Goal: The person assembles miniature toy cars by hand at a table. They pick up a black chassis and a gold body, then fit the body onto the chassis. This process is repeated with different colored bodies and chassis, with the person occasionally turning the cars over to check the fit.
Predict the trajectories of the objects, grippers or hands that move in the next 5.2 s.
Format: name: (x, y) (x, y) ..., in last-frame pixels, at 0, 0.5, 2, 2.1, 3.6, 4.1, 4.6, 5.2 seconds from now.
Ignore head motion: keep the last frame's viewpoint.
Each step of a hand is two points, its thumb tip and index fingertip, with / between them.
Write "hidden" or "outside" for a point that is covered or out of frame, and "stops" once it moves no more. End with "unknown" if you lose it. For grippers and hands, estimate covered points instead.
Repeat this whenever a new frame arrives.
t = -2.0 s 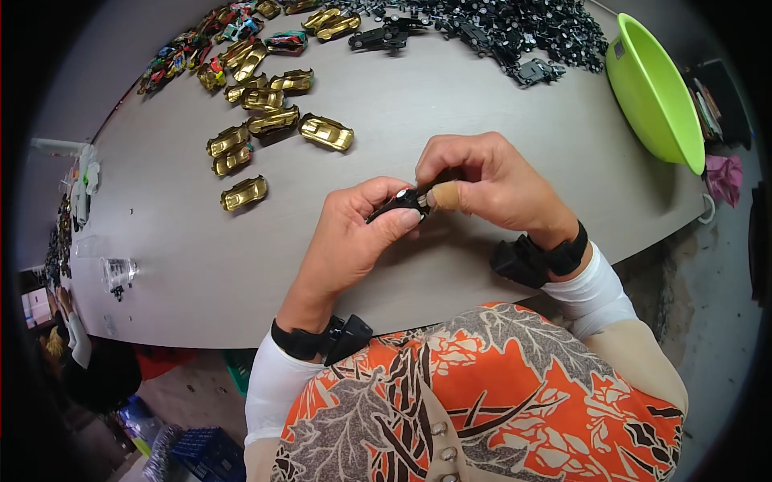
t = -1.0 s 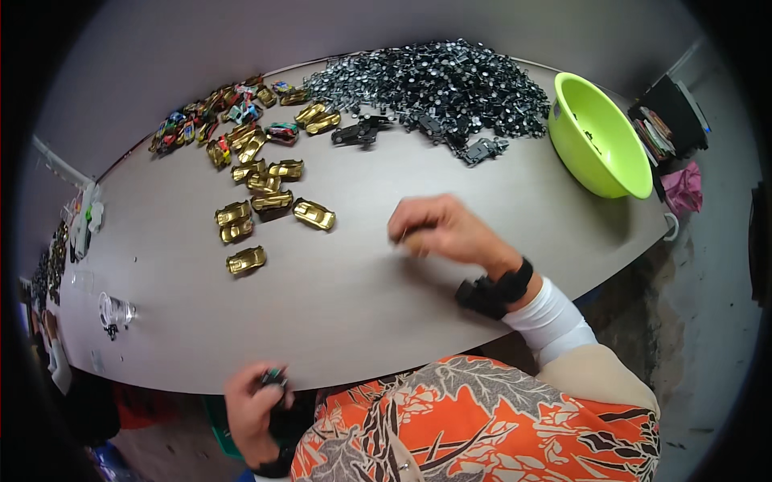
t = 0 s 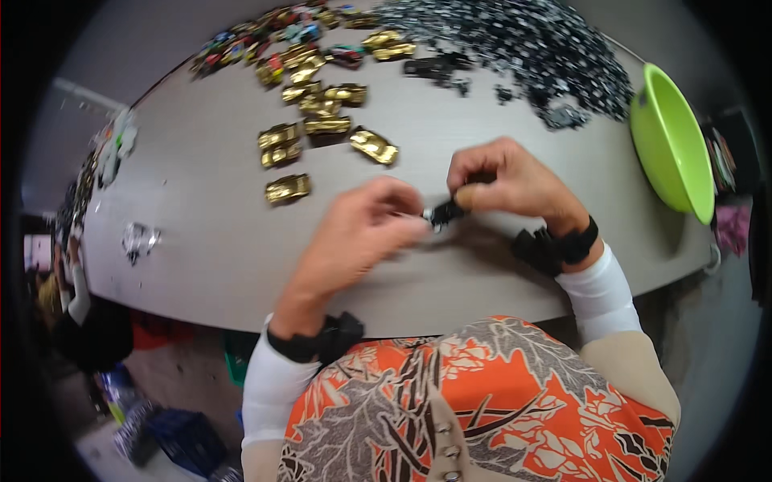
black toy car chassis: (444, 213) (333, 226) (414, 213) (416, 215) (417, 186) (417, 171) (420, 177) (432, 179)
gold car body with red and white paint: (374, 146) (377, 141) (436, 186) (438, 187) (448, 180) (465, 172) (469, 169) (453, 172)
left hand: (407, 222)/(407, 202) (333, 232)/(325, 214) (421, 170)/(428, 183) (425, 172)/(431, 186) (428, 177)/(432, 165) (411, 172)/(414, 142) (418, 176)/(420, 146) (435, 196)/(434, 157)
right hand: (464, 196)/(458, 193) (386, 152)/(374, 134) (446, 207)/(449, 168) (439, 211)/(442, 173) (450, 187)/(448, 163) (473, 172)/(465, 144) (466, 180)/(468, 145) (458, 194)/(456, 162)

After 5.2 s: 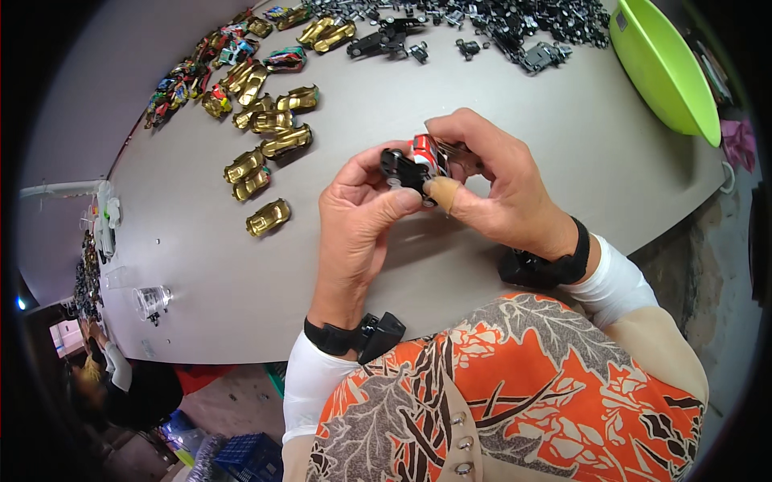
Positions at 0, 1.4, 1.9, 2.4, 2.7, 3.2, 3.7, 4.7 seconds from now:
black toy car chassis: (407, 172) (416, 201) (415, 197) (398, 188) (401, 190) (424, 215) (363, 298) hidden
gold car body with red and white paint: (428, 158) (423, 188) (419, 187) (414, 200) (411, 193) (427, 205) (371, 287) hidden
small metal prying tool: hidden (454, 193) (454, 180) (442, 188) (460, 173) (458, 202) (410, 230) hidden
left hand: (415, 191)/(404, 145) (437, 213)/(437, 194) (430, 206)/(433, 197) (404, 182)/(397, 170) (405, 172)/(413, 163) (442, 222)/(445, 208) (376, 306)/(375, 290) (278, 222)/(268, 197)
right hand: (440, 182)/(427, 147) (460, 193)/(455, 193) (449, 191)/(444, 184) (446, 196)/(444, 191) (460, 183)/(456, 182) (458, 206)/(454, 206) (419, 231)/(396, 223) (428, 124)/(420, 115)

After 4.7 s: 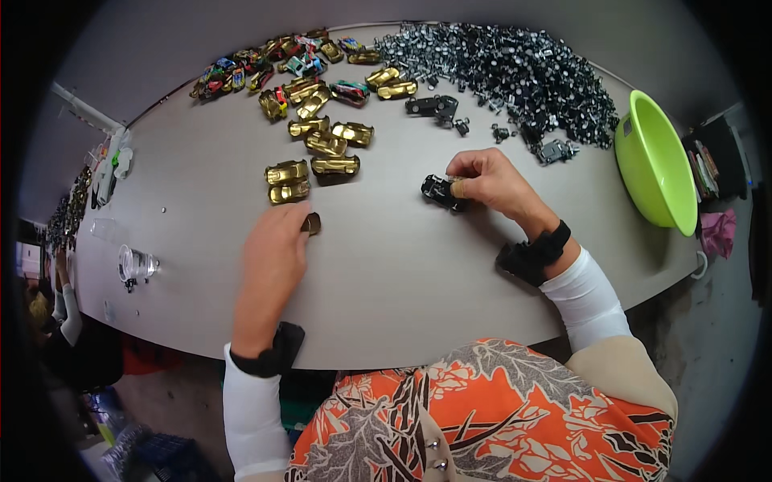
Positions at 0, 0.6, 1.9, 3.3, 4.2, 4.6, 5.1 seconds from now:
black toy car chassis: (443, 193) (440, 191) (451, 199) (452, 216) (461, 234) (464, 222) (471, 233)
gold car body with blue paint: (308, 224) (400, 238) (474, 221) (482, 213) (468, 226) (470, 224) (477, 232)
small metal prying tool: hidden (465, 207) (488, 216) (500, 220) (488, 239) (487, 239) (495, 242)
left hand: (303, 233)/(303, 207) (411, 223)/(407, 205) (453, 218)/(444, 196) (452, 221)/(452, 190) (465, 241)/(467, 204) (464, 226)/(470, 198) (461, 230)/(470, 205)
right hand: (455, 188)/(449, 179) (460, 227)/(451, 197) (475, 226)/(474, 199) (480, 226)/(487, 195) (475, 244)/(470, 212) (474, 241)/(472, 216) (479, 244)/(478, 223)

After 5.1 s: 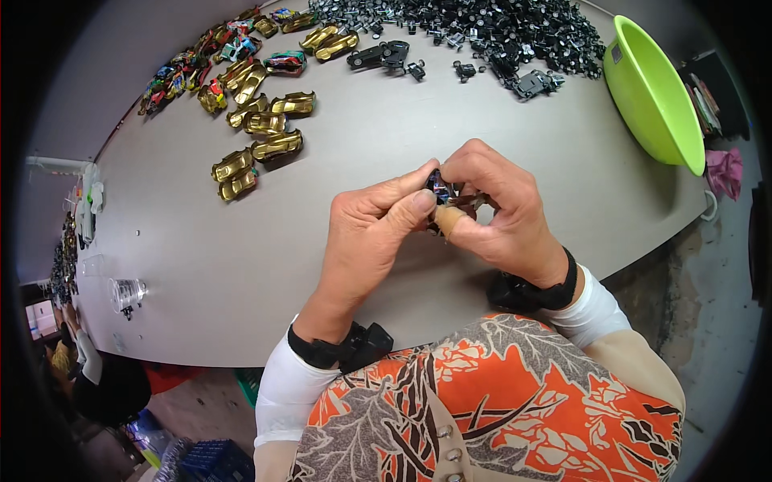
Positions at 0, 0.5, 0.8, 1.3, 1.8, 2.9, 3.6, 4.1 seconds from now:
black toy car chassis: (434, 195) (427, 192) (419, 204) (420, 214) (403, 203) (397, 212) (401, 235) (365, 299)
gold car body with blue paint: (444, 193) (439, 187) (434, 194) (428, 204) (413, 199) (398, 202) (407, 227) (370, 292)
small metal prying tool: (468, 201) (465, 194) (466, 191) (461, 205) (452, 197) (432, 198) (430, 229) hidden
left hand: (423, 193)/(433, 160) (428, 212)/(434, 165) (438, 228)/(431, 186) (436, 231)/(428, 224) (416, 214)/(414, 191) (413, 225)/(415, 195) (426, 245)/(425, 228) (379, 314)/(377, 291)
right hand: (449, 206)/(442, 181) (441, 204)/(441, 178) (467, 197)/(465, 196) (447, 208)/(452, 206) (442, 208)/(435, 201) (439, 204)/(437, 201) (432, 234)/(429, 229) (392, 287)/(373, 283)

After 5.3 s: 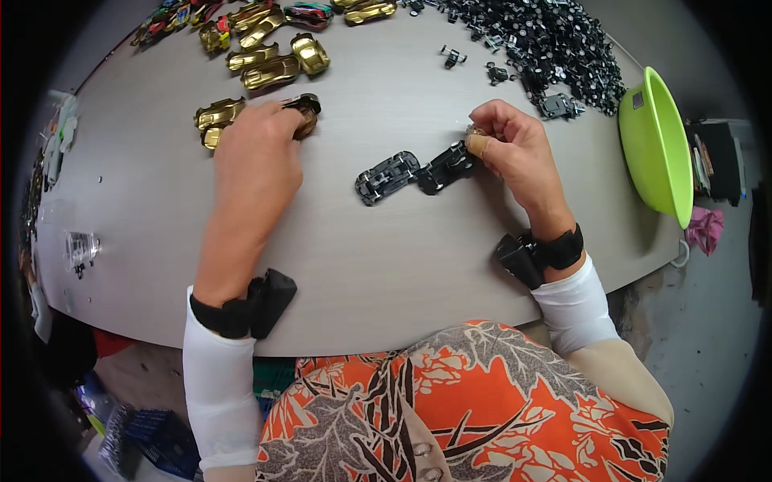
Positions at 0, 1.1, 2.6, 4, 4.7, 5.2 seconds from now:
gold car body with yellow and silver paint: (300, 113) (344, 180) (415, 187) (456, 181) (471, 174) (444, 183)
black toy car chassis: (387, 177) (387, 177) hidden (430, 182) (414, 171) (418, 184)
small metal prying tool: (475, 133) hidden (484, 189) hidden (494, 185) (468, 201)
left hand: (291, 141)/(295, 125) (340, 182)/(341, 174) (411, 164)/(420, 136) (439, 201)/(443, 150) (416, 176)/(425, 147) (424, 200)/(424, 154)
right hand: (472, 140)/(470, 125) (547, 437)/(558, 436) (461, 193)/(468, 183) (462, 195)/(453, 164) (469, 195)/(479, 144) (450, 212)/(456, 169)

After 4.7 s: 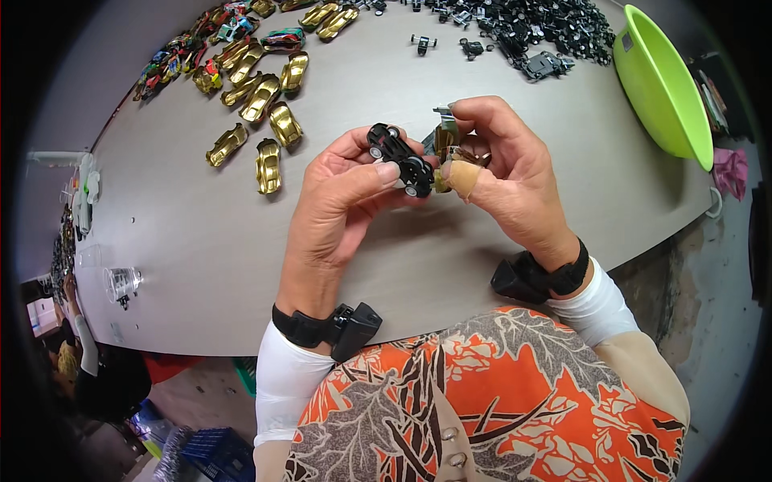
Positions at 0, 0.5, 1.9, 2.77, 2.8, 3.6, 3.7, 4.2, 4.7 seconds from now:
gold car body with yellow and silver paint: (445, 149) (425, 164) (435, 190) (438, 200) stops
black toy car chassis: (401, 159) (407, 171) (425, 187) (422, 201) (422, 202) (429, 193) (425, 189) (429, 197) (429, 197)
small metal prying tool: (470, 154) (452, 177) (463, 194) (468, 192) (469, 193) (477, 184) (470, 190) (465, 208) (472, 192)
left hand: (393, 163)/(401, 135) (407, 184)/(403, 142) (421, 189)/(432, 162) (425, 217)/(427, 189) (425, 217)/(427, 191) (423, 205)/(422, 170) (424, 206)/(421, 166) (425, 214)/(428, 177) (425, 216)/(432, 184)
right hand: (447, 170)/(447, 119) (438, 191)/(432, 148) (437, 199)/(435, 175) (446, 212)/(457, 197) (445, 215)/(457, 198) (449, 198)/(460, 181) (444, 208)/(451, 183) (449, 213)/(444, 199) (448, 206)/(457, 188)

